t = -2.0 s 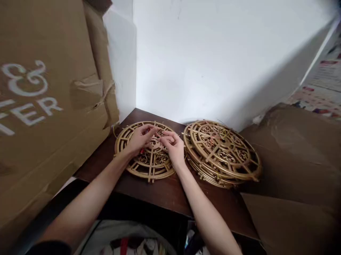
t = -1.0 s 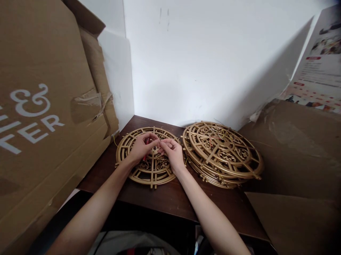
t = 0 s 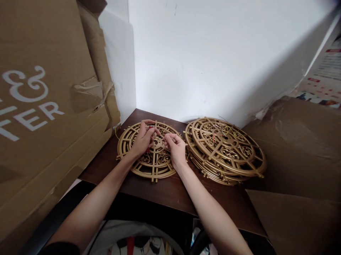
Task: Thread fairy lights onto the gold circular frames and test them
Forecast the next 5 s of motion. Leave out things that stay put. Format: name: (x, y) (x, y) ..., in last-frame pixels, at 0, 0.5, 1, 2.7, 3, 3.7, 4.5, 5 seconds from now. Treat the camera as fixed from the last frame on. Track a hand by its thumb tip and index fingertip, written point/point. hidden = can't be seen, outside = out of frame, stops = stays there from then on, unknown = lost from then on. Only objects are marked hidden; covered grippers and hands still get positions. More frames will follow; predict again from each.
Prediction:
red battery: (149, 148) (158, 135) (157, 138) (150, 139) (149, 139) (146, 140) stops
thin fairy light wires: (161, 135) (162, 135) (163, 135) (157, 130) (155, 129) (152, 141) (146, 151) (145, 150)
left hand: (157, 129)/(155, 125) (164, 136)/(161, 133) (164, 137)/(164, 136) (158, 132)/(157, 130) (157, 130)/(155, 128) (152, 129)/(151, 127) (150, 129)/(148, 128) (147, 129)/(146, 127)

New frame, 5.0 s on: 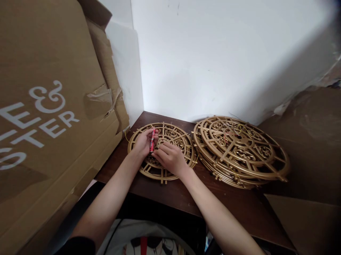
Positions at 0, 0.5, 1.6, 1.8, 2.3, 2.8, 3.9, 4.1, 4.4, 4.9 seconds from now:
red battery: (153, 141) (153, 141) (156, 144) (158, 145) (153, 145) (150, 141) (158, 149) (157, 150) stops
thin fairy light wires: (153, 152) (154, 152) (167, 136) (166, 135) (163, 136) (160, 135) (173, 133) stops
left hand: (155, 130)/(154, 129) (156, 130)/(155, 129) (163, 132)/(161, 129) (166, 133)/(165, 130) (160, 131)/(155, 125) (156, 129)/(150, 123) (173, 137)/(170, 138) (174, 137)/(171, 140) (174, 138)/(170, 144) (171, 134)/(171, 134)
right hand: (153, 153)/(157, 158) (152, 152)/(159, 156) (170, 137)/(170, 133) (166, 140)/(166, 135) (169, 143)/(167, 138) (166, 144)/(161, 138) (176, 133)/(178, 132) (173, 134)/(173, 132) (173, 133)/(170, 134) (175, 133)/(171, 136)

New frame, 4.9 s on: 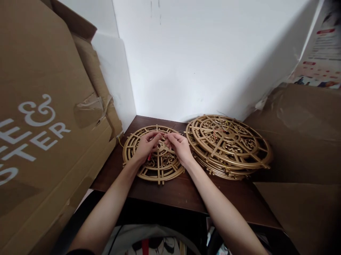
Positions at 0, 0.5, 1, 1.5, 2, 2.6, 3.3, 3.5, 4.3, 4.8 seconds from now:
red battery: (150, 155) (151, 155) (149, 151) (151, 144) (151, 142) (152, 138) (152, 138) (154, 136) stops
left hand: (164, 136)/(165, 136) (166, 139)/(165, 140) (161, 134)/(159, 134) (164, 137)/(163, 136) (165, 139)/(164, 138) (165, 139)/(162, 131) (163, 135)/(160, 135) (163, 135)/(160, 138) (163, 134)/(158, 139) (166, 138)/(164, 139)
right hand: (168, 135)/(164, 138) (161, 144)/(161, 150) (161, 143)/(160, 146) (164, 139)/(164, 141) (164, 139)/(165, 140) (164, 139)/(165, 141) (163, 139)/(164, 142) (163, 140)/(163, 142) (162, 140)/(163, 142) (165, 137)/(166, 140)

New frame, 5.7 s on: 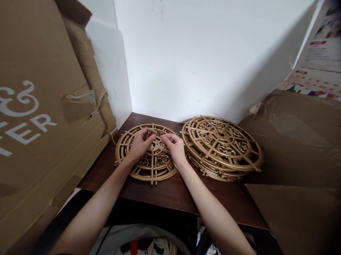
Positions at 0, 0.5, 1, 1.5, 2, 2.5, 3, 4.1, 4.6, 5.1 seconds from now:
red battery: (147, 135) (147, 138) (148, 135) (147, 137) (147, 136) (145, 135) (155, 139) (155, 144) (148, 153) (139, 143)
thin fairy light wires: (159, 136) (159, 137) (159, 135) (158, 137) (159, 137) (158, 136) (163, 135) (161, 136) (161, 137) (139, 156)
left hand: (159, 136)/(156, 135) (161, 137)/(158, 138) (160, 136)/(157, 137) (159, 136)/(156, 136) (159, 136)/(153, 132) (156, 133)/(151, 129) (162, 136)/(158, 134) (162, 138)/(161, 134) (160, 136)/(156, 135) (144, 129)/(141, 131)
right hand: (161, 136)/(162, 139) (159, 138)/(159, 141) (158, 138)/(159, 140) (159, 138)/(159, 140) (160, 137)/(160, 139) (161, 136)/(162, 138) (165, 134)/(165, 136) (163, 135)/(164, 138) (166, 135)/(165, 136) (139, 158)/(141, 162)

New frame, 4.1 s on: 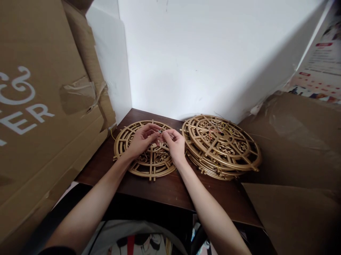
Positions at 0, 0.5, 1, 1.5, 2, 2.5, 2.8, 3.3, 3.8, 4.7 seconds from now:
red battery: (155, 140) (147, 149) (138, 139) (140, 140) (141, 141) (140, 141) (142, 143) (140, 139) (147, 143) (142, 148)
thin fairy light wires: (161, 132) (161, 133) (138, 152) (140, 151) (142, 152) (142, 151) (143, 152) (149, 130) (160, 131) (151, 126)
left hand: (162, 135)/(161, 131) (160, 133)/(156, 132) (144, 125)/(140, 127) (143, 126)/(138, 127) (140, 126)/(136, 128) (140, 125)/(136, 128) (141, 125)/(135, 128) (146, 124)/(142, 125) (157, 129)/(159, 128) (154, 127)/(154, 128)
right hand: (163, 132)/(164, 135) (166, 131)/(165, 133) (138, 154)/(140, 158) (141, 152)/(142, 157) (143, 150)/(147, 158) (144, 150)/(146, 157) (145, 150)/(147, 157) (157, 139)/(155, 141) (168, 130)/(162, 135) (156, 144)/(151, 145)

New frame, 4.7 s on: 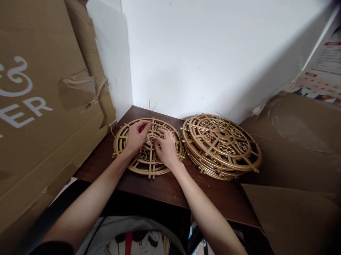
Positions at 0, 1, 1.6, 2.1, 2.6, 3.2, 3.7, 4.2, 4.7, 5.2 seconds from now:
thin fairy light wires: (151, 123) (150, 128) (147, 124) (157, 125) (155, 127) (157, 127) stops
left hand: (154, 124)/(154, 125) (153, 125)/(152, 124) (150, 124)/(150, 124) (151, 129)/(149, 119) (159, 130)/(159, 129) (159, 131)/(159, 130) (159, 131)/(158, 130) (158, 130)/(157, 129) (159, 130)/(157, 131) (159, 131)/(158, 133)
right hand: (155, 142)/(151, 142) (150, 142)/(150, 143) (155, 137)/(154, 146) (168, 130)/(166, 129) (159, 135)/(154, 140) (159, 135)/(157, 137) (159, 134)/(158, 137) (159, 135)/(157, 135) (161, 133)/(159, 134) (161, 133)/(160, 134)

